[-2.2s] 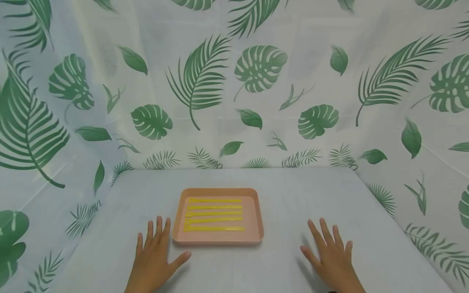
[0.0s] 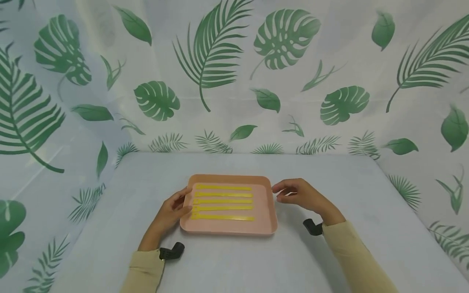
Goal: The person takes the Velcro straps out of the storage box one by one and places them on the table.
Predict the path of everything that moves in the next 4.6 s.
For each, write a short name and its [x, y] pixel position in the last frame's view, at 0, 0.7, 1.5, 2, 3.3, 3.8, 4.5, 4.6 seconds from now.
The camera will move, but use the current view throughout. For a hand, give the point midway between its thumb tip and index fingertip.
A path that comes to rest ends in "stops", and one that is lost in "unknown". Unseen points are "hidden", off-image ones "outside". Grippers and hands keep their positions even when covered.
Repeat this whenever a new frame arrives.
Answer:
yellow Velcro strap: [223, 217] [223, 217] [223, 217] [223, 216] [223, 206] [231, 206] [228, 202] [228, 202]
right hand: [282, 195] [251, 198] [234, 212] [233, 215] [245, 205] [250, 199] [240, 203] [239, 204]

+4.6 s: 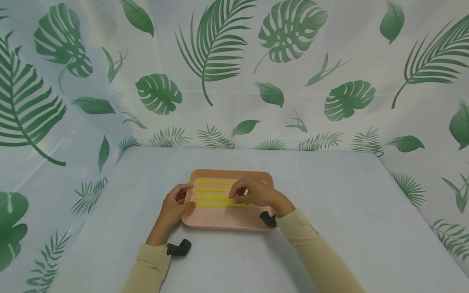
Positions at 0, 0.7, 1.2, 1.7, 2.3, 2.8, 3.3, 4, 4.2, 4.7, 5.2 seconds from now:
yellow Velcro strap: [229, 198] [236, 198] [260, 190] [278, 178] [295, 190] [300, 194] [300, 197] [298, 201] [296, 203] [297, 206] [294, 206]
right hand: [241, 200] [246, 199] [270, 186] [283, 182] [300, 183] [304, 188] [305, 194] [300, 197] [299, 199] [299, 203] [297, 196]

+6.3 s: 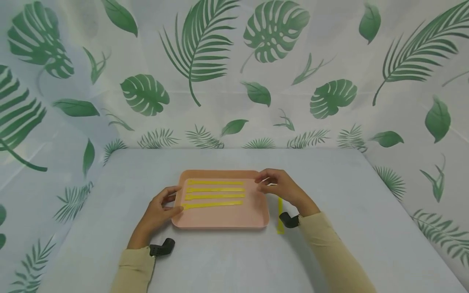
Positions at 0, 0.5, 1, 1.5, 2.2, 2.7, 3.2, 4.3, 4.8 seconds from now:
yellow Velcro strap: [213, 204] [213, 204] [213, 204] [213, 204] [213, 204] [214, 204] [218, 202] [238, 189] [242, 179]
right hand: [264, 183] [251, 182] [237, 186] [227, 193] [226, 202] [227, 203] [233, 200] [243, 182] [245, 176]

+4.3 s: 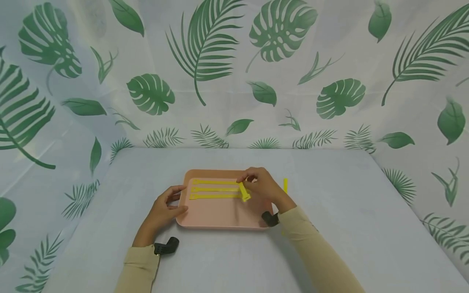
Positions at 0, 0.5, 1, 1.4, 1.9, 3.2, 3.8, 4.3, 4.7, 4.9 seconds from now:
yellow Velcro strap: [243, 189] [246, 180] [245, 173] [250, 173] [265, 176] [291, 187] [298, 196] [298, 204] stops
right hand: [248, 183] [250, 176] [253, 168] [258, 168] [272, 170] [298, 181] [304, 189] [304, 196] [305, 199] [305, 201]

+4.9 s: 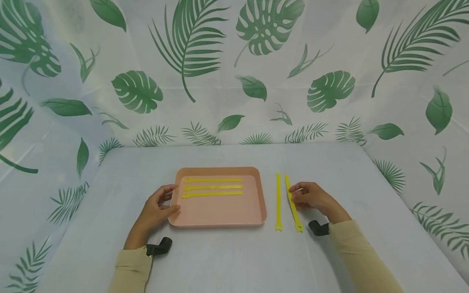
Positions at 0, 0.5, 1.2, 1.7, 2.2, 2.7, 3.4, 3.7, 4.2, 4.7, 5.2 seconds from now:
yellow Velcro strap: [292, 202] [291, 201] [268, 201] stops
right hand: [298, 196] [298, 199] [294, 187] [286, 182] [276, 181] [266, 179] [251, 177] [245, 178] [234, 178] [229, 181] [224, 185]

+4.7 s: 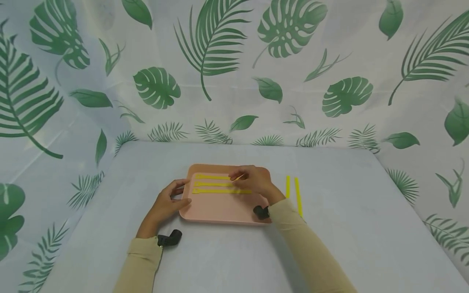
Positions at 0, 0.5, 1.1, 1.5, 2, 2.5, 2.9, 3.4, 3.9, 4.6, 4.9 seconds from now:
yellow Velcro strap: [223, 191] [223, 191] [222, 191] [223, 192] [224, 191] [232, 184] [236, 186] [243, 178] [251, 175] [267, 179] [273, 181]
right hand: [240, 180] [235, 184] [232, 190] [232, 191] [235, 189] [237, 183] [242, 180] [250, 173] [260, 173] [275, 173] [281, 175]

